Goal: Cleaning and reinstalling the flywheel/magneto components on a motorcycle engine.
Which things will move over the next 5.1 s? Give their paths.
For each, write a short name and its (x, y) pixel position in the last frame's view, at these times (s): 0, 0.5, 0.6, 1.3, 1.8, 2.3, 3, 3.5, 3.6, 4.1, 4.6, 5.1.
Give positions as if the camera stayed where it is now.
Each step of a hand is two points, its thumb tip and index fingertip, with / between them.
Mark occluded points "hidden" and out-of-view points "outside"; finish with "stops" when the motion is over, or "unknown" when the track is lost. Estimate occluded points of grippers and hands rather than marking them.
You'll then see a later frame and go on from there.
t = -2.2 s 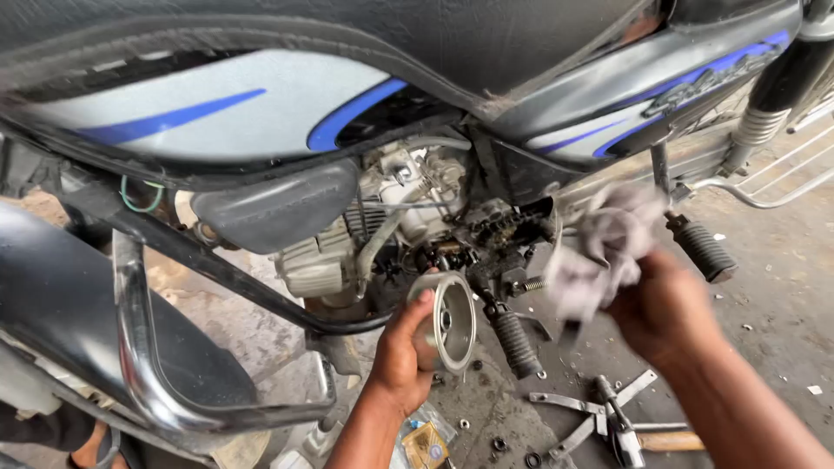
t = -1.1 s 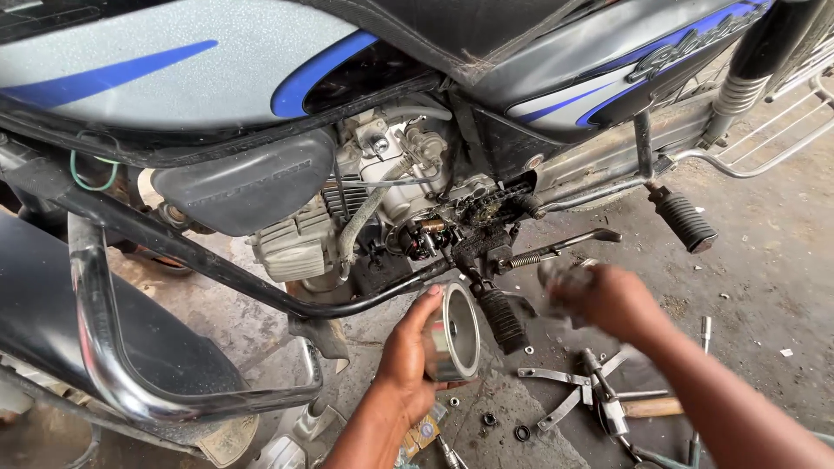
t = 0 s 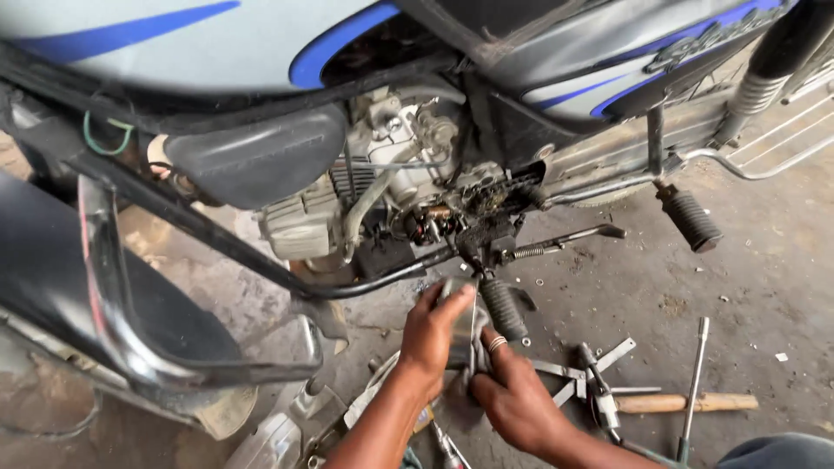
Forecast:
round metal flywheel rotor: (460, 326) (457, 311) (448, 315) (456, 303) (451, 300) (439, 307) (439, 309) (438, 299) (440, 299) (442, 310) (441, 315) (415, 300)
pale grey cleaning rag: (472, 365) (483, 268) (469, 278) (468, 358) (434, 323) (464, 295) (465, 316) (464, 298) (454, 292) (471, 326) (462, 309) (513, 247)
left hand: (465, 290)/(459, 276) (420, 267)/(466, 271) (416, 266)/(469, 268) (458, 295)/(447, 262) (404, 272)/(472, 286) (411, 269)/(446, 269) (424, 278)/(431, 273) (408, 266)/(452, 267) (410, 265)/(448, 276) (422, 276)/(446, 269) (423, 279)/(443, 272) (385, 269)/(407, 277)
right hand: (476, 377)/(471, 322) (519, 288)/(505, 282) (488, 336)/(465, 297) (470, 337)/(454, 350) (450, 367)/(445, 337) (479, 319)/(464, 288) (454, 342)/(452, 345) (504, 294)/(481, 264) (461, 334)/(449, 304) (463, 293)/(462, 314) (476, 334)/(455, 316) (537, 244)/(538, 225)

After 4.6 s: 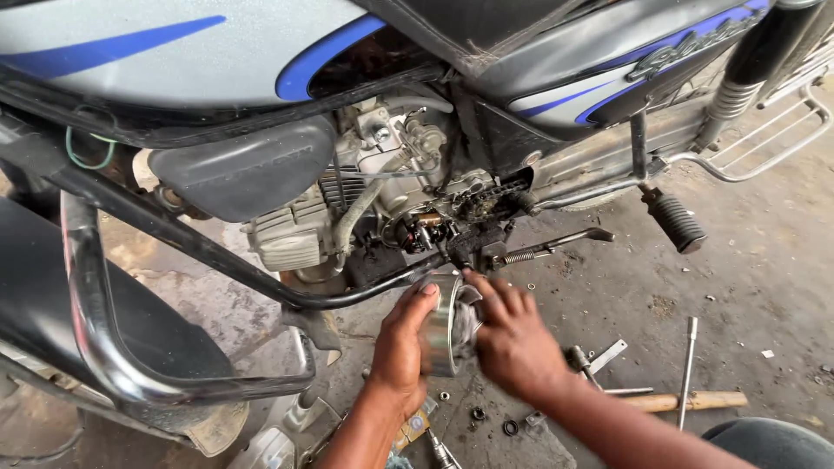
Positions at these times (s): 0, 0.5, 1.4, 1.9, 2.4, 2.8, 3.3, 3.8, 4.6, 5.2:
round metal flywheel rotor: (446, 326) (419, 310) (426, 337) (418, 317) (425, 304) (416, 303) (446, 297) (490, 328) (435, 366) (390, 337)
pale grey cleaning rag: (467, 319) (518, 257) (447, 328) (444, 299) (449, 303) (428, 298) (484, 275) (503, 240) (493, 367) hidden
left hand: (429, 290)/(448, 282) (390, 279)/(411, 287) (411, 294)/(424, 292) (390, 276)/(445, 269) (379, 273)/(418, 269) (400, 271)/(437, 266) (404, 262)/(427, 253) (451, 308)/(472, 287) (436, 362)/(420, 355) (400, 357)/(391, 327)
right hand: (481, 345)/(460, 327) (543, 254)/(543, 235) (454, 384)/(453, 378) (467, 338)/(468, 296) (463, 296)/(482, 292) (444, 286)/(435, 255) (490, 305)/(470, 291) (509, 252)/(499, 242) (467, 407)/(474, 396) unknown

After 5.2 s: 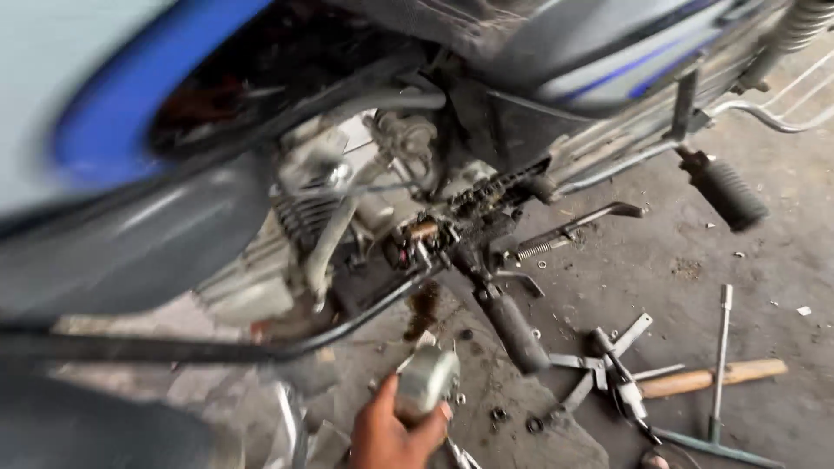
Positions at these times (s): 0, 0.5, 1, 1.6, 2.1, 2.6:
round metal flywheel rotor: (426, 382) (478, 344) (515, 356) (534, 391) (537, 392) (472, 403)
left hand: (444, 410)/(425, 365) (482, 366)/(466, 339) (521, 388)/(515, 335) (519, 432)/(514, 379) (532, 448)/(507, 392) (467, 428)/(486, 384)

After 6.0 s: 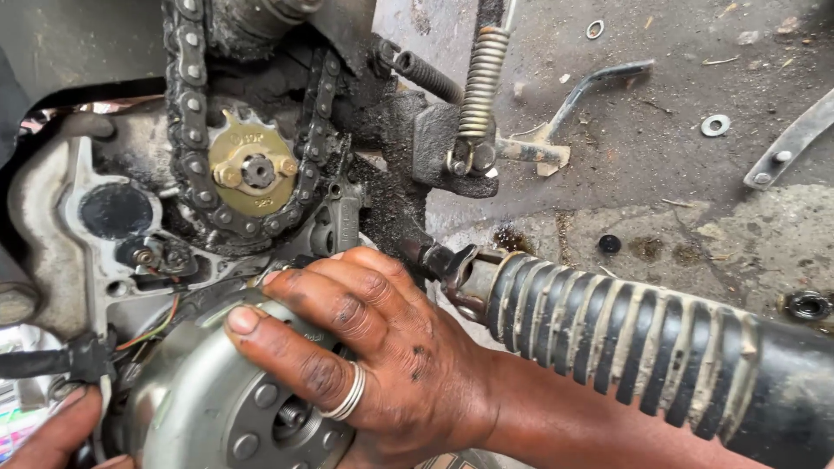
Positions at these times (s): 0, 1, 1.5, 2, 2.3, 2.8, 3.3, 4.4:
round metal flywheel rotor: (241, 391) (208, 394) (225, 408) (272, 388) (274, 381) (251, 382) (226, 380) (287, 349)
left hand: (57, 434)/(33, 388) (118, 450)/(21, 395) outside/(3, 443) outside outside outside/(2, 401) outside outside
right hand: outside/(242, 326) outside/(239, 304) outside/(152, 366) outside/(197, 397) outside/(227, 358) outside/(208, 339) outside/(406, 358) outside/(174, 436)

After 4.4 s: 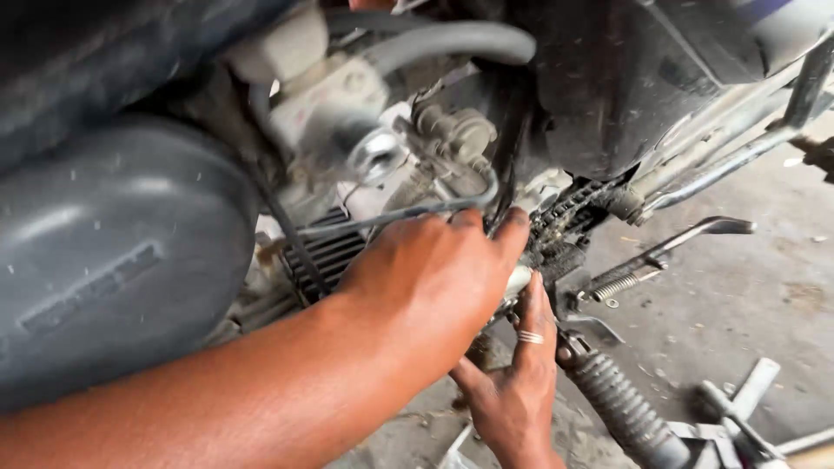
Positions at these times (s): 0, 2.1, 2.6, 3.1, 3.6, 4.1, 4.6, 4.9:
round metal flywheel rotor: (513, 287) (465, 265) stops
pale grey cleaning rag: hidden hidden hidden (496, 446) (473, 410) (464, 401) (452, 389) (449, 373)
small silver flywheel nut: outside outside outside outside outside outside (555, 462) (552, 456)
right hand: (445, 350)/(537, 277) (773, 441)/(774, 438) unknown

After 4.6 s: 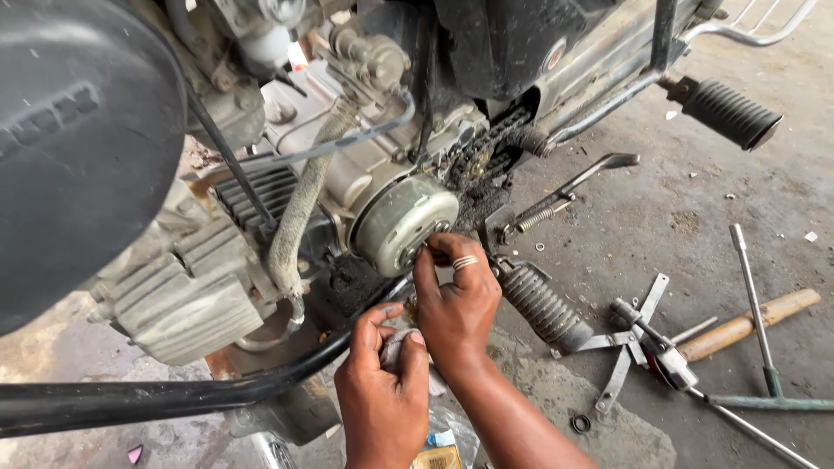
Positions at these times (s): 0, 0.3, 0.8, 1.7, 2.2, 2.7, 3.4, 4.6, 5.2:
pale grey cleaning rag: (404, 354) (399, 340) (416, 341) (461, 341) (411, 365) (403, 365) (404, 360) (401, 344) (405, 353)
small silver flywheel nut: (494, 414) (494, 411) (493, 406) (463, 387) (444, 249) (436, 246) (432, 244) (436, 235) (432, 244)
left hand: (417, 339)/(401, 312) (417, 331)/(400, 308) (432, 337)/(400, 298) (451, 348)/(440, 289) (409, 348)/(397, 305) (398, 346)/(383, 305) (392, 342)/(382, 304) (396, 330)/(384, 298) (398, 333)/(386, 299)
right hand: (424, 251)/(434, 243) (438, 237)/(441, 242) (495, 398)/(503, 387) (478, 393)/(476, 372) (441, 258)/(454, 247) (430, 253)/(445, 248) (432, 243)/(437, 266) (433, 236)/(438, 258) (436, 239)/(443, 254)

